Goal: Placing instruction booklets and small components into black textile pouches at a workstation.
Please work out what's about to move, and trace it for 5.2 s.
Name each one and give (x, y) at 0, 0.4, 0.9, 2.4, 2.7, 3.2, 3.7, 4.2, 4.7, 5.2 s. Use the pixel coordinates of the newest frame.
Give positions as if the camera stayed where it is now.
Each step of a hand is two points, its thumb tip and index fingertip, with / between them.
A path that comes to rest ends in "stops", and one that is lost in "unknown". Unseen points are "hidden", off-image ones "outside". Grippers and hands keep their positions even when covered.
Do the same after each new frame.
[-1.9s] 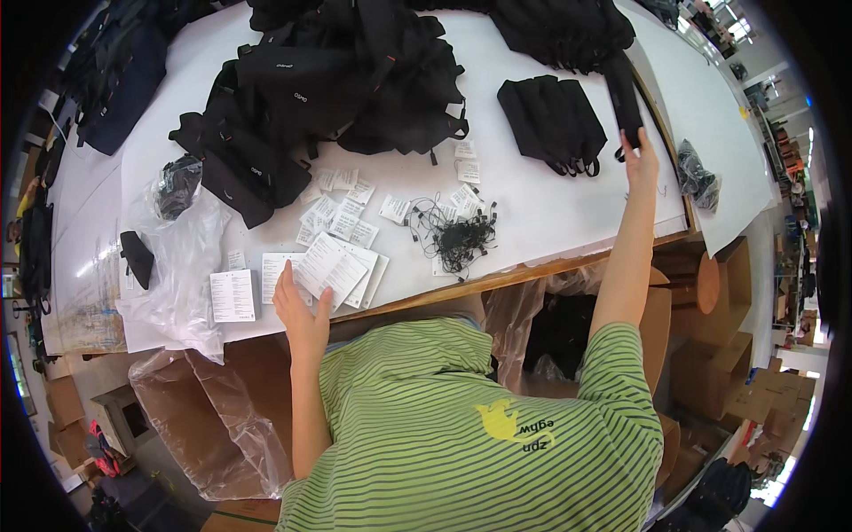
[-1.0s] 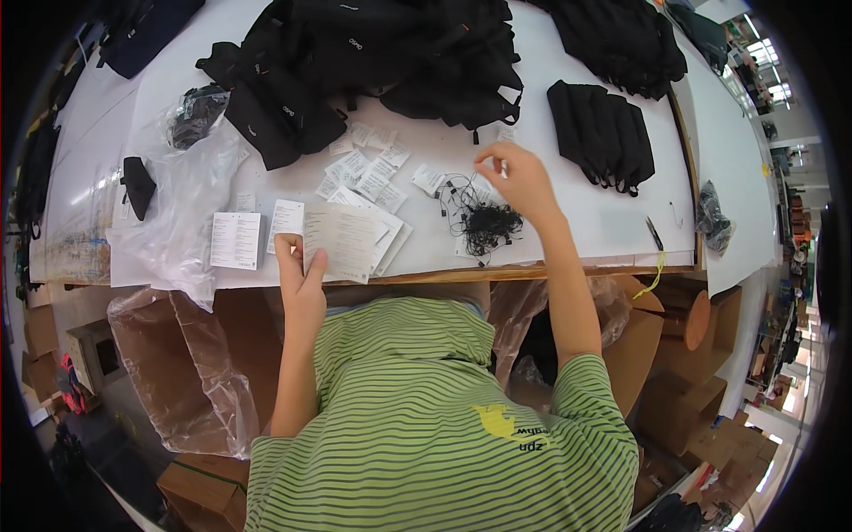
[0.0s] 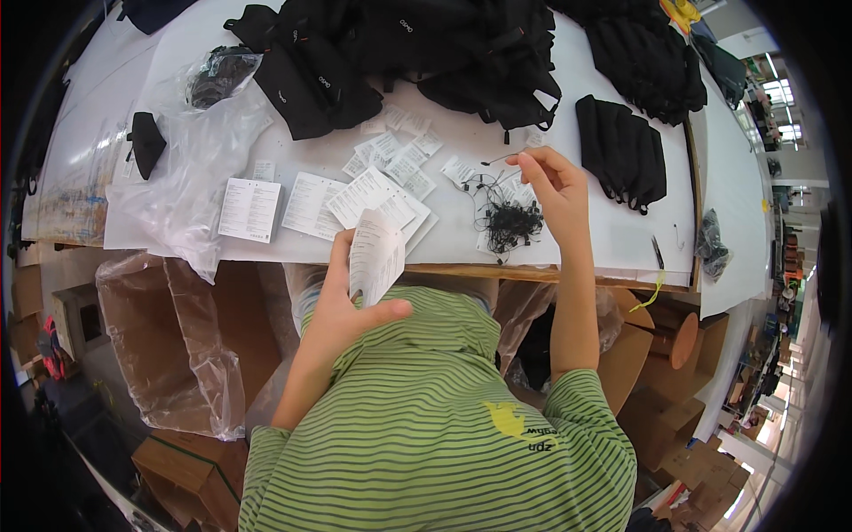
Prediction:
folded instruction booklet tag: (377, 257) (393, 276) (393, 283) (404, 264) (408, 266) (407, 272) (421, 303) (440, 266) (484, 251) (470, 260)
black tag string: (501, 160) hidden hidden (431, 262) (439, 277) (436, 263) (415, 266) (453, 248) (500, 246) (477, 248)
black fabric pouch with loop: hidden hidden hidden hidden hidden hidden hidden (496, 52) (532, 140) (485, 218)
left hand: (405, 296)/(373, 239) (411, 296)/(407, 268) (394, 273)/(400, 264) (394, 271)/(403, 252) (391, 285)/(412, 257) (403, 272)/(412, 257) (410, 265)/(408, 261) (486, 55)/(476, 40) (508, 192)/(510, 179) (451, 254)/(459, 242)
right hand: (519, 161)/(513, 159) (501, 209)/(509, 202) (475, 197)/(484, 194) (431, 261)/(435, 253) (435, 261)/(438, 251) (436, 264)/(441, 253) (426, 279)/(427, 275) (455, 275)/(457, 275) (502, 256)/(505, 257) (462, 267)/(464, 255)

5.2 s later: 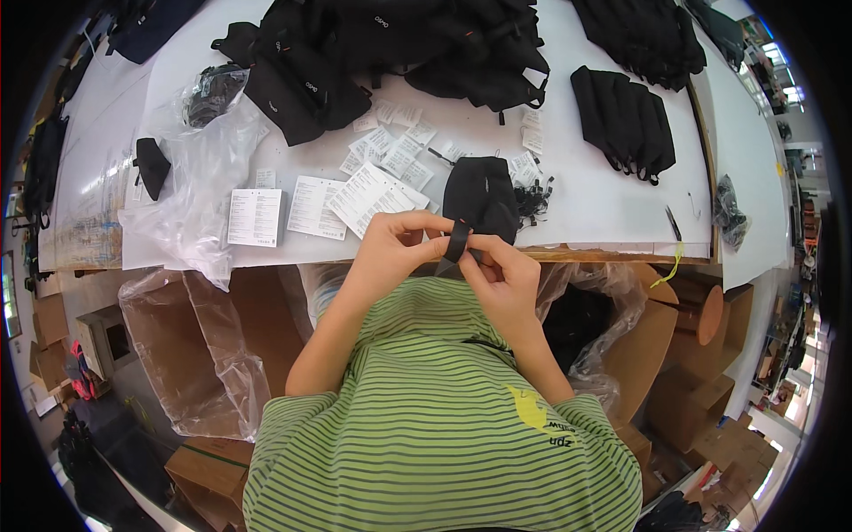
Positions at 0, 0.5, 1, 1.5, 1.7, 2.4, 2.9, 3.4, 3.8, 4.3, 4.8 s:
folded instruction booklet tag: (467, 245) (448, 258) (423, 298) (442, 296) (462, 293) (458, 285) (454, 286) (500, 334) (480, 328) hidden hidden
black tag string: (473, 233) (442, 238) (446, 252) (444, 259) (449, 259) (450, 256) (448, 258) (485, 293) (512, 320) hidden hidden
black fabric pouch with loop: (481, 202) (477, 194) (457, 203) (456, 207) (458, 207) (460, 205) (459, 204) (469, 232) (491, 232) (457, 247) (443, 263)
left hand: (450, 241)/(457, 229) (392, 235)/(393, 230) (433, 258)/(432, 248) (432, 265)/(431, 258) (437, 267)/(432, 266) (440, 270)/(433, 269) (444, 269)/(437, 269) (490, 343)/(488, 335) (462, 269)/(473, 240) (437, 278)/(451, 261) (430, 286)/(441, 273)
right hand: (462, 253)/(463, 242) (494, 243)/(509, 230) (447, 264)/(446, 255) (435, 286)/(436, 274) (458, 259)/(454, 253) (460, 254)/(456, 248) (454, 261)/(454, 252) (447, 240)/(473, 216) (512, 248)/(517, 220) (490, 264)/(486, 230) (475, 268)/(469, 234)

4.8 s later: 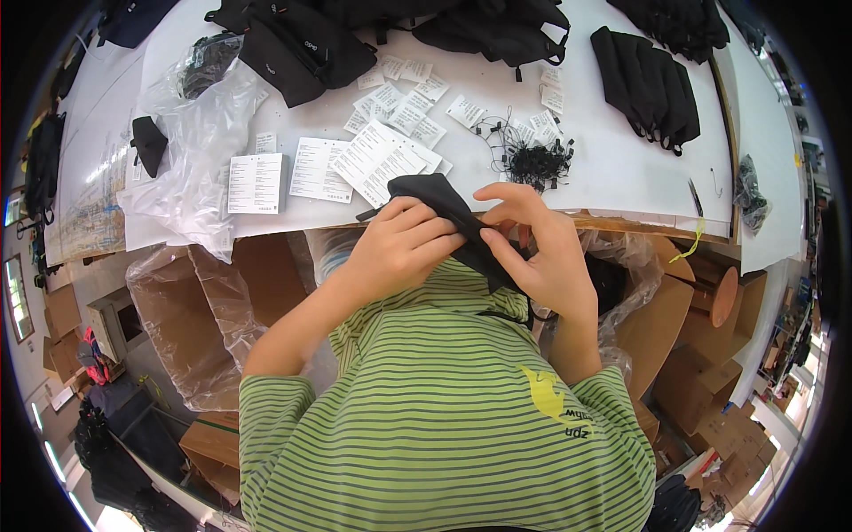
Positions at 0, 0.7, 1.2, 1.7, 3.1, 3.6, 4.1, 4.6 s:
folded instruction booklet tag: hidden hidden hidden (501, 270) (535, 226) (542, 204) hidden hidden
black tag string: hidden hidden hidden (466, 253) (515, 265) hidden hidden hidden
black fabric pouch with loop: (457, 226) (429, 259) (386, 261) (361, 264) (445, 268) (484, 250) (481, 261) (472, 249)
left hand: (442, 251)/(455, 237) (419, 306)/(426, 289) (377, 307)/(375, 288) (355, 303)/(352, 284) (423, 301)/(430, 283) (458, 276)/(461, 258) (465, 277)/(465, 259) (410, 109)/(395, 98)
right hand: (492, 232)/(486, 194) (501, 254)/(489, 212) (485, 267)/(471, 246) (494, 282)/(489, 267) (521, 204)/(513, 223) (571, 163)/(554, 170) (485, 244)/(493, 240) (499, 282)/(512, 265)

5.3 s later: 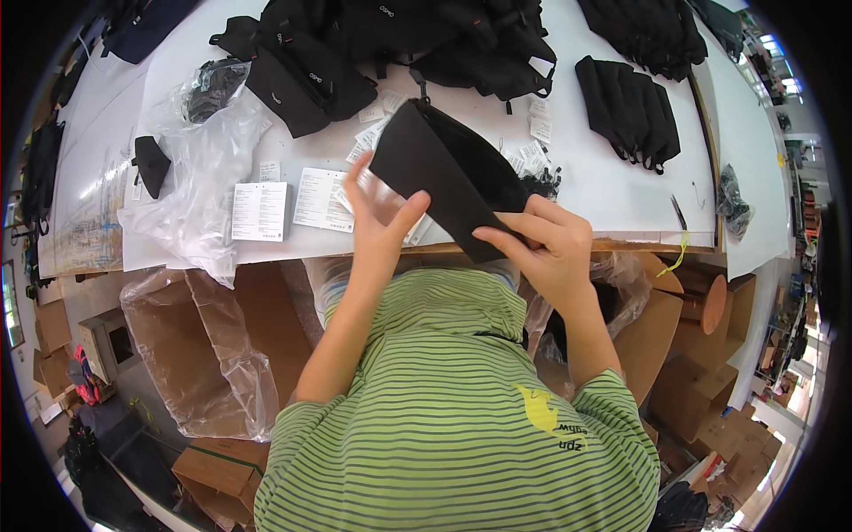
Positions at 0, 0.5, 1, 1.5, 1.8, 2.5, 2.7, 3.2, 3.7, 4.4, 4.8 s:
black fabric pouch with loop: (449, 177) (393, 181) (457, 214) (431, 193) (414, 184) (442, 205) (425, 195) (419, 193) (419, 198) (409, 186) (407, 185)
left hand: (424, 196)/(387, 151) (398, 183)/(380, 162) (472, 222)/(459, 194) (433, 182)/(441, 174) (400, 161)/(418, 161) (436, 182)/(448, 179) (416, 171)/(437, 173) (413, 175)/(433, 175) (407, 178)/(426, 178) (396, 177)/(412, 174) (401, 180)/(413, 173)
right hand: (483, 236)/(493, 217) (483, 202)/(464, 203) (524, 155)/(501, 134) (479, 208)/(483, 199) (462, 251)/(466, 242) (482, 217)/(485, 211) (471, 230)/(478, 204) (458, 266)/(459, 186) (458, 245)/(465, 216) (466, 250)/(467, 239) (469, 250)/(474, 245)

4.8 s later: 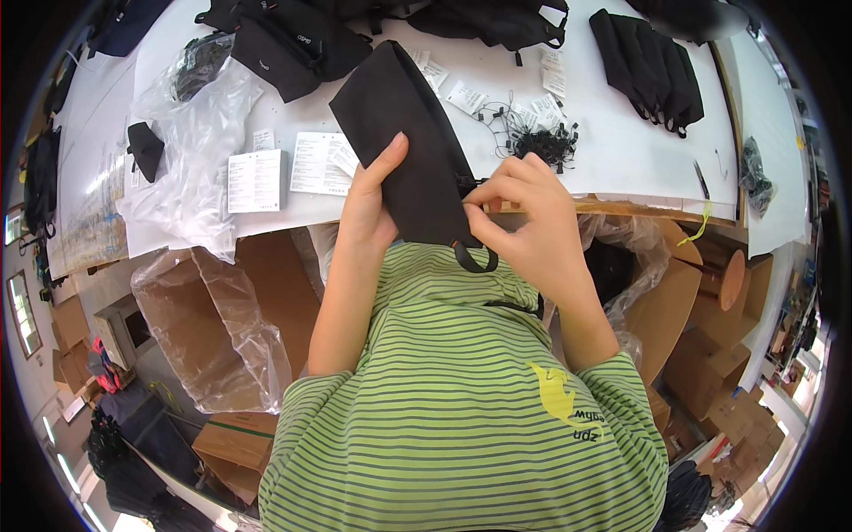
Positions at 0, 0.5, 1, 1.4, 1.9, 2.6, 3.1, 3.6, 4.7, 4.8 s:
black fabric pouch with loop: (405, 144) (405, 156) (410, 140) (407, 145) (396, 142) (404, 145) (375, 134) (370, 132) (380, 129) (402, 134)
left hand: (398, 138)/(413, 131) (393, 145)/(410, 138) (414, 168)/(425, 153) (413, 172)/(423, 153) (399, 162)/(405, 144) (402, 166)/(418, 152) (381, 159)/(385, 137) (367, 158)/(385, 140) (372, 143)/(390, 131) (379, 149)/(400, 132)
right hand: (476, 213)/(480, 207) (463, 219)/(468, 210) (462, 207)/(480, 180) (460, 197)/(460, 172) (458, 233)/(464, 225) (479, 202)/(487, 182) (457, 250)/(465, 239) (499, 208)/(506, 195) (487, 203)/(486, 177) (459, 229)/(459, 185)

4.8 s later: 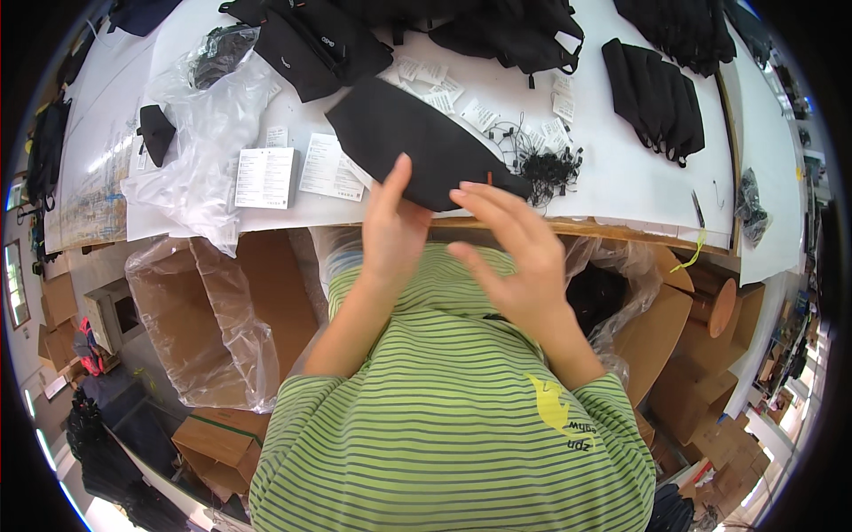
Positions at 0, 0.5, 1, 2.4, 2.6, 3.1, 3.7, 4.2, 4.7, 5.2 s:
black fabric pouch with loop: (417, 145) (454, 165) (487, 169) (706, 120) stops
folded instruction booklet tag: (265, 177) (265, 177) (265, 177) (265, 177) (265, 177) (272, 175) (409, 166) (444, 189) (458, 230) (472, 179)
black tag string: hidden hidden hidden hidden hidden (501, 124) (478, 149) (480, 164) (482, 195) (502, 184)
left hand: (394, 157)/(414, 143) (401, 157)/(376, 127) (415, 163)/(405, 148) (276, 174)/(253, 157) (276, 171)/(255, 154) (265, 167)/(244, 167) (445, 179)/(409, 138) (463, 186)/(460, 167) (463, 196)/(467, 195) (483, 70)/(479, 68)
right hand: (466, 240)/(470, 198) (513, 199)/(517, 172) (560, 176)/(565, 162) (586, 118)/(586, 112) (510, 130)/(514, 123) (512, 122)/(520, 119) (482, 155)/(487, 148) (484, 173)/(492, 164) (482, 201)/(488, 190) (500, 191)/(499, 196)

